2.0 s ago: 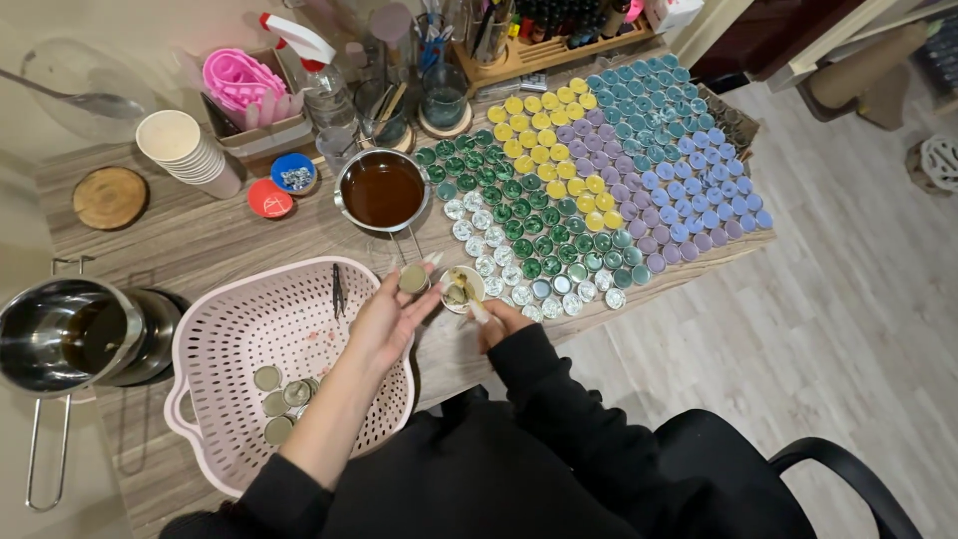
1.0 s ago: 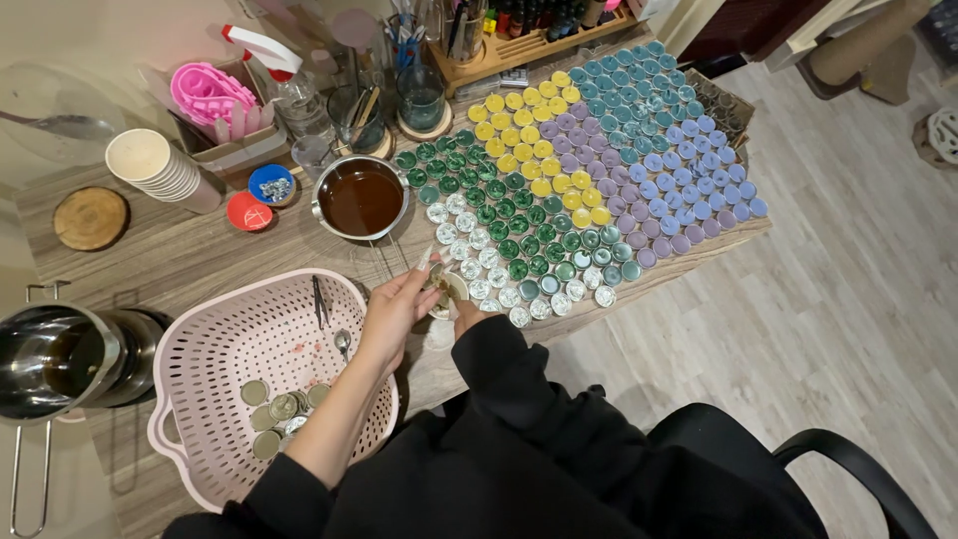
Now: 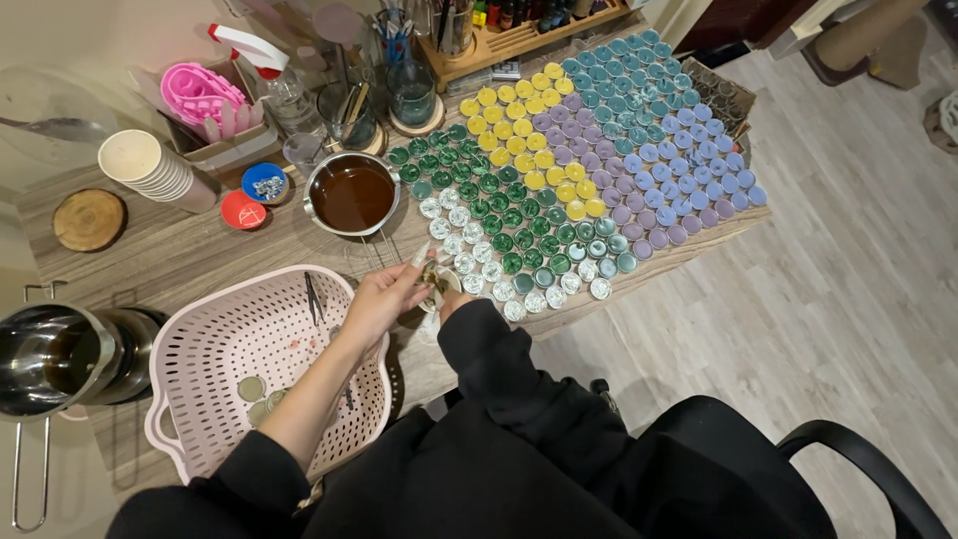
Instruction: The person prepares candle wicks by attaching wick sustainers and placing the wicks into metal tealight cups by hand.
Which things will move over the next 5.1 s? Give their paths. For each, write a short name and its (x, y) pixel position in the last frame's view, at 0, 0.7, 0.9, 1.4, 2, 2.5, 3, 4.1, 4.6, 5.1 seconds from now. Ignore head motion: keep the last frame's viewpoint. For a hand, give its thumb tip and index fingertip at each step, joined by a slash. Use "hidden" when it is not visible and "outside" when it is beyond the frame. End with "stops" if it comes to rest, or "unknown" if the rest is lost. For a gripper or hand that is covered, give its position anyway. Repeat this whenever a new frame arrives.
metal tealight cup: (427, 275) hidden hidden hidden (394, 277) (408, 288) (418, 283) hidden hidden (554, 328)
small gold spoon with cream handle: (439, 293) (453, 309) (454, 306) (453, 303) (466, 297) (466, 303) (465, 302) (452, 294) (452, 282) (452, 282)
left hand: (417, 267)/(431, 275) (441, 275)/(433, 276) (442, 273)/(437, 281) (434, 265)/(427, 264) (375, 260)/(409, 268) (431, 279)/(437, 267) (446, 306)/(456, 278) (359, 274)/(377, 307) (443, 281)/(445, 323) (507, 285)/(492, 284)
right hand: (445, 305)/(441, 303) (459, 317)/(450, 326) (463, 318)/(451, 325) (464, 312)/(454, 310) (474, 311)/(466, 309) (477, 314)/(465, 316) (469, 315)/(458, 321) (456, 303)/(463, 281) (471, 325)/(476, 307) (569, 331)/(559, 336)

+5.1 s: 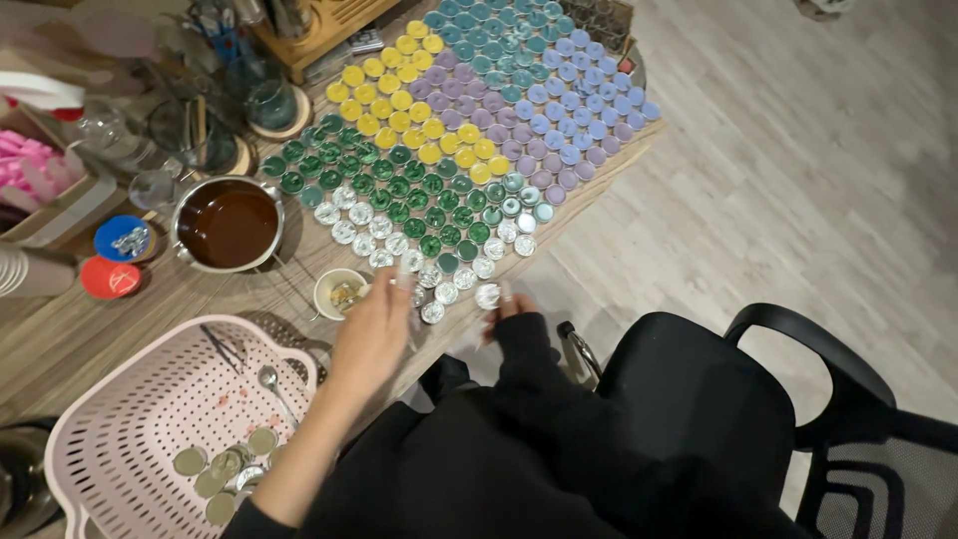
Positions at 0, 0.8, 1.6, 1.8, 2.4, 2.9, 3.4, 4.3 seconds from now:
metal tealight cup: (488, 296) (514, 264) (514, 259) stops
metal tealight cup: hidden hidden hidden hidden hidden hidden (162, 448) (241, 368)
small gold spoon with cream handle: (365, 282) (365, 282) (365, 282) (365, 282) (365, 282) (365, 282) (365, 282) (354, 319)
paper cup with wax scraps: (341, 293) (353, 286) (347, 286) (320, 319) stops
left hand: (402, 276)/(395, 276) (321, 281)/(346, 296) (301, 294)/(323, 307) (241, 322)/(263, 337) (196, 457)/(161, 461) (196, 475)/(152, 461) (171, 458)/(150, 444) (210, 362)/(252, 345)
right hand: (504, 295)/(496, 302) (523, 266)/(520, 271) (526, 264)/(522, 268) (526, 265)/(522, 268) (460, 267)/(458, 269) (210, 377)/(185, 360) (191, 378)/(166, 363) (361, 322)/(366, 296)

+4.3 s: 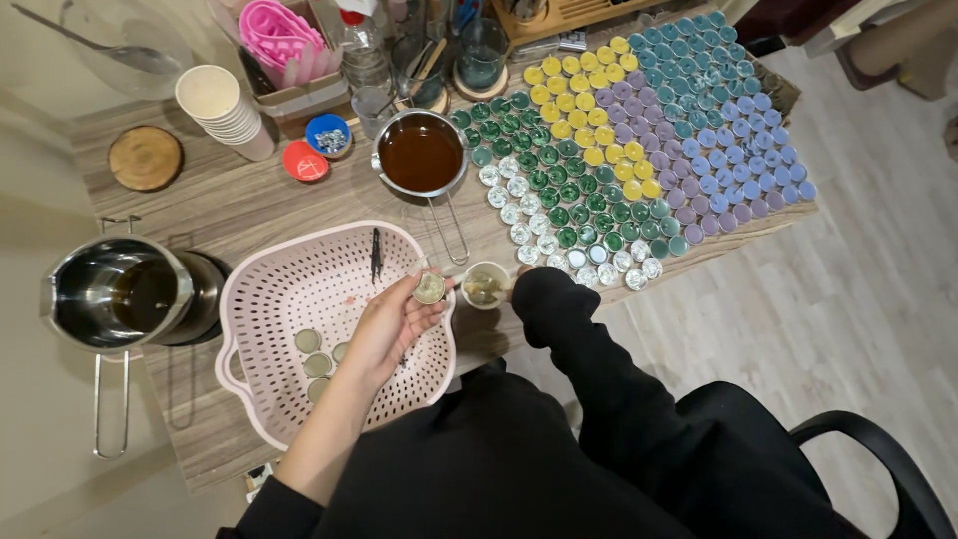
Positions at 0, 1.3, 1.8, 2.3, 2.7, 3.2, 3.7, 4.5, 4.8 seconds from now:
metal tealight cup: (430, 287) (479, 283) (481, 289) hidden hidden hidden hidden hidden hidden
small gold spoon with cream handle: (506, 284) (509, 301) (506, 302) (511, 308) (518, 315) (516, 311) (524, 311) (520, 310) (517, 314)
left hand: (414, 273)/(440, 272) (465, 275)/(482, 272) (469, 277)/(487, 275) (496, 282)/(493, 276) (509, 278)/(502, 282) (510, 275)/(503, 287) (500, 278)/(482, 303) (513, 276)/(503, 286) (498, 271)/(486, 302)
right hand: (510, 290)/(520, 269) (513, 322)/(519, 320) (511, 317)/(516, 321) (520, 317)/(507, 328) (530, 324)/(517, 337) (526, 322)/(519, 319) (533, 322)/(526, 318) (528, 320)/(517, 322) (524, 326)/(513, 328)

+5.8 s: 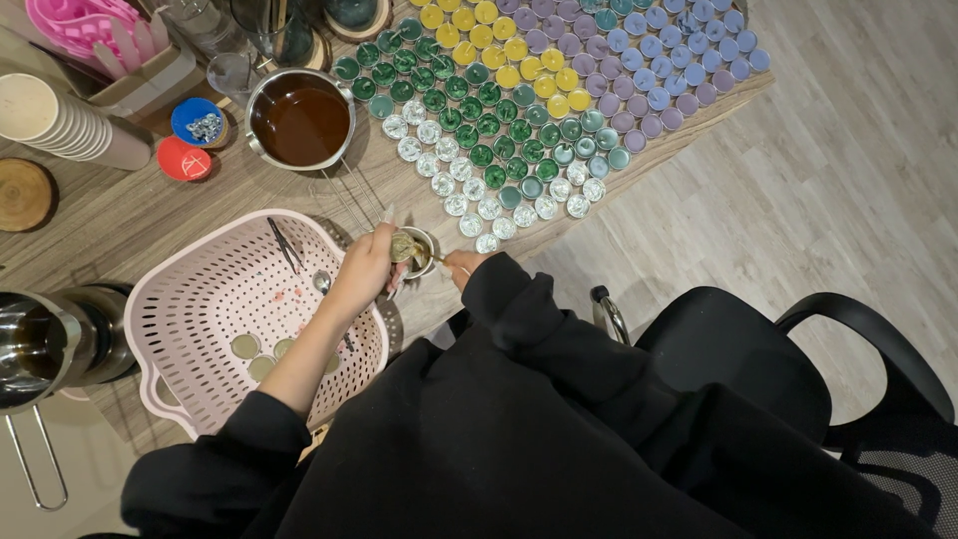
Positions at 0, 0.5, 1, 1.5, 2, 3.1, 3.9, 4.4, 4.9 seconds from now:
metal tealight cup: (400, 246) (396, 245) (393, 244) (396, 243) (398, 241) (390, 251) (361, 244) (363, 258) (351, 252)
small gold spoon with cream handle: (437, 259) (447, 249) (433, 247) (433, 244) (431, 248) (429, 258) (420, 250) (419, 244) (421, 241)
left hand: (387, 216)/(401, 268) (389, 222)/(389, 233) (376, 217)/(402, 234) (391, 218)/(387, 221) (384, 212)/(407, 253) (375, 218)/(392, 270) (337, 212)/(361, 251) (351, 224)/(362, 267) (333, 225)/(356, 254)
right hand: (453, 271)/(447, 260) (458, 265)/(456, 252) (442, 254)/(442, 249) (446, 254)/(436, 236) (444, 263)/(435, 244) (440, 272)/(429, 251) (421, 263)/(417, 229) (416, 251)/(419, 235) (422, 270)/(443, 203)

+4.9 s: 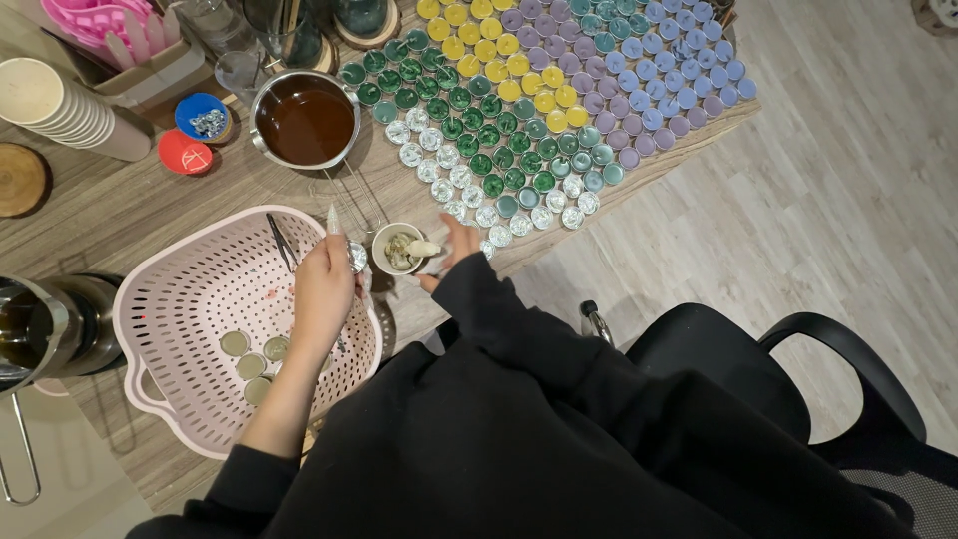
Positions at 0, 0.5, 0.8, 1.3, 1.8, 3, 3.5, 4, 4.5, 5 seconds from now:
metal tealight cup: (356, 258) (503, 274) (553, 256) (549, 242) (549, 240) (554, 226) stops
small gold spoon with cream handle: (422, 249) (422, 249) (422, 249) (422, 249) (422, 249) hidden hidden hidden (409, 233) (421, 213)
left hand: (336, 233)/(357, 261) (491, 242)/(486, 266) (456, 188)/(444, 184) (368, 190)/(372, 201) (378, 193)/(371, 206) outside outside/(764, 72) (537, 154)/(551, 189) (224, 314)/(211, 315) (223, 314)/(180, 311)
right hand: (420, 280)/(444, 215) (517, 270)/(502, 286) (562, 256)/(555, 263) (555, 243)/(560, 250) (546, 251)/(570, 251) outside outside outside (410, 235)/(425, 204) (401, 222)/(416, 213)

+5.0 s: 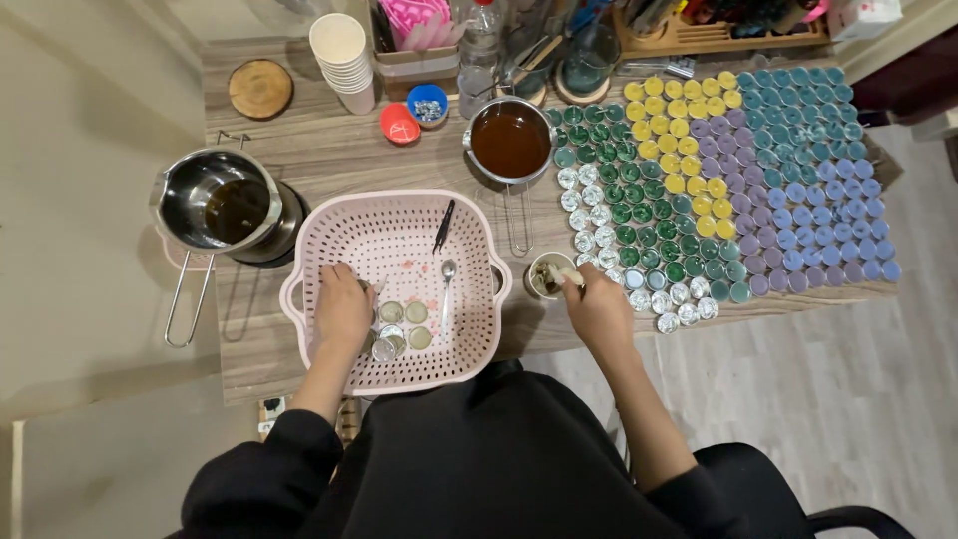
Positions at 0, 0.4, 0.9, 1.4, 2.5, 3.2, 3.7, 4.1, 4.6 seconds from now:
metal tealight cup: hidden (372, 291) (450, 278) (520, 268) (553, 295) hidden hidden hidden hidden
small gold spoon with cream handle: (567, 275) (582, 280) (591, 308) (593, 338) (571, 319) stops
left hand: (376, 291)/(348, 274) (378, 290)/(348, 282) (445, 266)/(455, 273) (507, 246)/(528, 254) (547, 281)/(556, 295) (565, 289)/(560, 288) (568, 288)/(556, 292) (562, 286)/(537, 271) (555, 280)/(527, 268)
right hand: (564, 280)/(577, 278) (581, 288)/(586, 277) (602, 304)/(598, 312) (595, 336)/(578, 316) (578, 334)/(572, 338) (571, 326)/(556, 334) (579, 336)/(561, 348) (579, 335)/(568, 340) (576, 337)/(561, 346)

